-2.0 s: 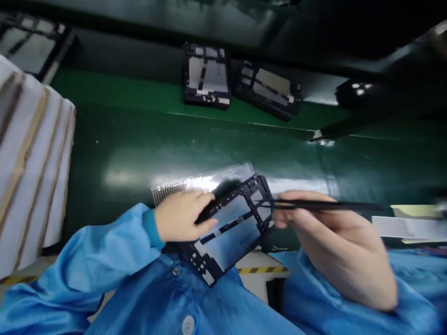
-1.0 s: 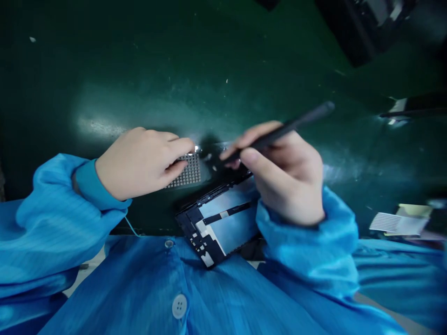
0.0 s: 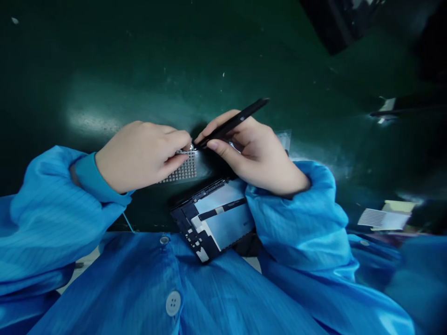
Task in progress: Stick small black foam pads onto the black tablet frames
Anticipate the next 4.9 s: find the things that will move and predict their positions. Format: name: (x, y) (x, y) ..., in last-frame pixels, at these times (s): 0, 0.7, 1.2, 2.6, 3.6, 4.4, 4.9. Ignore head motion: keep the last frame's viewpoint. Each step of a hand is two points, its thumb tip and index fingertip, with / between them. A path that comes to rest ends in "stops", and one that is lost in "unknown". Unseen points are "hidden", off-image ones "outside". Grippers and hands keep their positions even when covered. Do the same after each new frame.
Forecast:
black tweezers: (232, 123) (261, 205) (258, 166) (324, 167) (316, 171) (229, 134) (345, 203)
black tablet frame: (222, 214) (222, 214) (222, 214) (222, 214) (222, 214) (222, 214) (248, 208)
clear sheet of black foam pads: (218, 158) (220, 155) (219, 155) (220, 154) (221, 155) (218, 158) (225, 152)
left hand: (182, 151)/(179, 154) (182, 152)/(181, 152) (180, 152)/(181, 149) (179, 150)/(181, 148) (181, 152)/(181, 149) (178, 153)/(180, 149) (208, 186)/(191, 164)
right hand: (204, 143)/(200, 137) (230, 199)/(233, 195) (213, 177)/(211, 167) (250, 167)/(251, 155) (275, 168)/(277, 162) (201, 154)/(195, 148) (310, 197)/(307, 194)

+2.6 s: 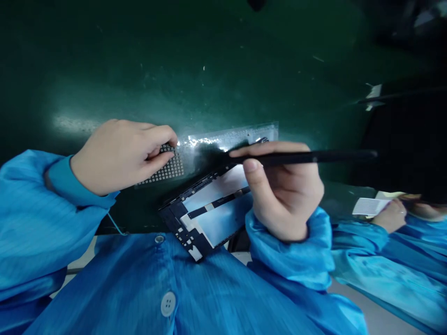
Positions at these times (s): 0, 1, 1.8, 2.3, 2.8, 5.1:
black tweezers: (302, 158) (298, 162) (211, 130) (330, 192) (327, 217) hidden
black tablet frame: (215, 203) (215, 203) (215, 203) (227, 201) (237, 198) hidden
left hand: (165, 149)/(168, 147) (166, 151)/(168, 148) (164, 152)/(167, 148) (195, 184)/(178, 163) (211, 215)/(200, 174) (247, 205)/(257, 195)
right hand: (234, 162)/(233, 150) (259, 161)/(261, 155) (185, 152)/(179, 146) (296, 189)/(294, 185) (290, 210)/(293, 206) (427, 291)/(356, 302)

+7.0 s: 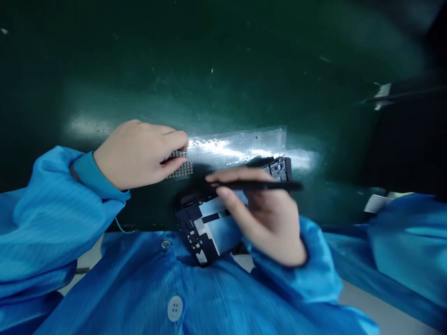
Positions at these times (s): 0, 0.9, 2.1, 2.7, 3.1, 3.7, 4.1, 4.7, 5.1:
black tweezers: (255, 185) (265, 212) (276, 145) (306, 192) (222, 155) (324, 159) (317, 184) (222, 154) (300, 149)
left hand: (182, 157)/(176, 154) (180, 153)/(181, 155) (178, 150)/(177, 149) (180, 149)/(176, 149) (178, 153)/(179, 150) (180, 154)/(179, 151) (183, 154)/(177, 150) (182, 160)/(175, 149) (190, 157)/(177, 143)
right hand: (213, 188)/(208, 179) (239, 205)/(242, 201) (239, 156)/(235, 154) (270, 186)/(275, 180) (201, 166)/(194, 162) (278, 158)/(270, 156) (278, 178)/(282, 174) (201, 167)/(194, 161) (267, 165)/(258, 160)

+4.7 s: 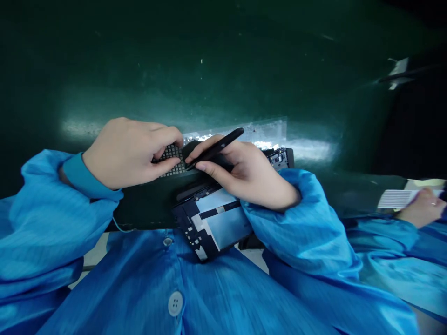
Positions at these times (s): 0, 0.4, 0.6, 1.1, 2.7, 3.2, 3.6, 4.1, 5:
black tweezers: (214, 149) (294, 138) (361, 195) (339, 230) hidden hidden outside (407, 41) (235, 112)
black tablet frame: (227, 207) (227, 207) (237, 197) (242, 201) hidden hidden hidden hidden hidden
black tablet frame: hidden hidden hidden hidden hidden outside (431, 109) (387, 121) (387, 121)
black tablet frame: hidden hidden hidden hidden outside outside outside outside (231, 221)
left hand: (176, 158)/(170, 148) (183, 154)/(171, 141) (218, 190)/(195, 154) (235, 226)/(210, 166) (94, 87)/(72, 42) (124, 95)/(99, 40) (190, 173)/(206, 174) (243, 94)/(221, 67) (174, 144)/(172, 150)
right hand: (193, 164)/(187, 158) (258, 158)/(250, 154) (335, 189)/(329, 186) (306, 221)/(309, 218) unknown

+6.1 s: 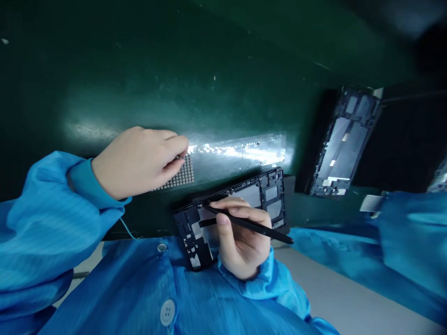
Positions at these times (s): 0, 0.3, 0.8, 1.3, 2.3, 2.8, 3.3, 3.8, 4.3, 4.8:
black tweezers: (248, 224) (245, 229) (222, 129) (273, 211) (225, 136) (309, 197) (319, 184) (224, 141) (318, 196) (323, 195)
right hand: (218, 214)/(226, 217) (215, 213)/(222, 213) (190, 155)/(194, 145) (239, 197)/(246, 196) (194, 155)/(195, 149) (281, 188)/(291, 188) (253, 179)/(259, 172) (197, 159)/(196, 153) (290, 186)/(293, 188) (261, 184)/(265, 176)

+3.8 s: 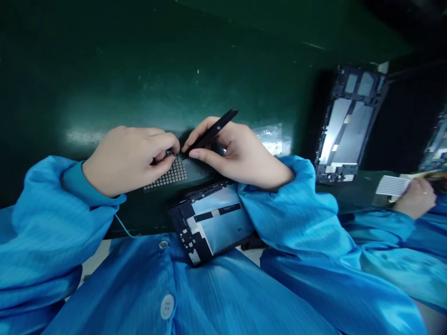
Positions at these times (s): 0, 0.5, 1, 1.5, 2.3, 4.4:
black tweezers: (210, 134) (311, 182) (313, 180) (212, 140) (319, 240) hidden
black tablet frame: (218, 221) (218, 221) (218, 221) (218, 221) (240, 212) hidden
clear sheet of black foam pads: (211, 156) (214, 159) (216, 159) (215, 158) (222, 151) (222, 151)
left hand: (169, 153)/(171, 156) (168, 153)/(168, 155) (168, 152)/(167, 155) (171, 155)/(173, 157) (222, 223)/(203, 172) (249, 71)/(227, 86)
right hand: (184, 154)/(184, 149) (282, 174)/(286, 176) (251, 174)/(254, 166) (188, 158)/(185, 153) (287, 228)/(292, 227) outside/(323, 10)

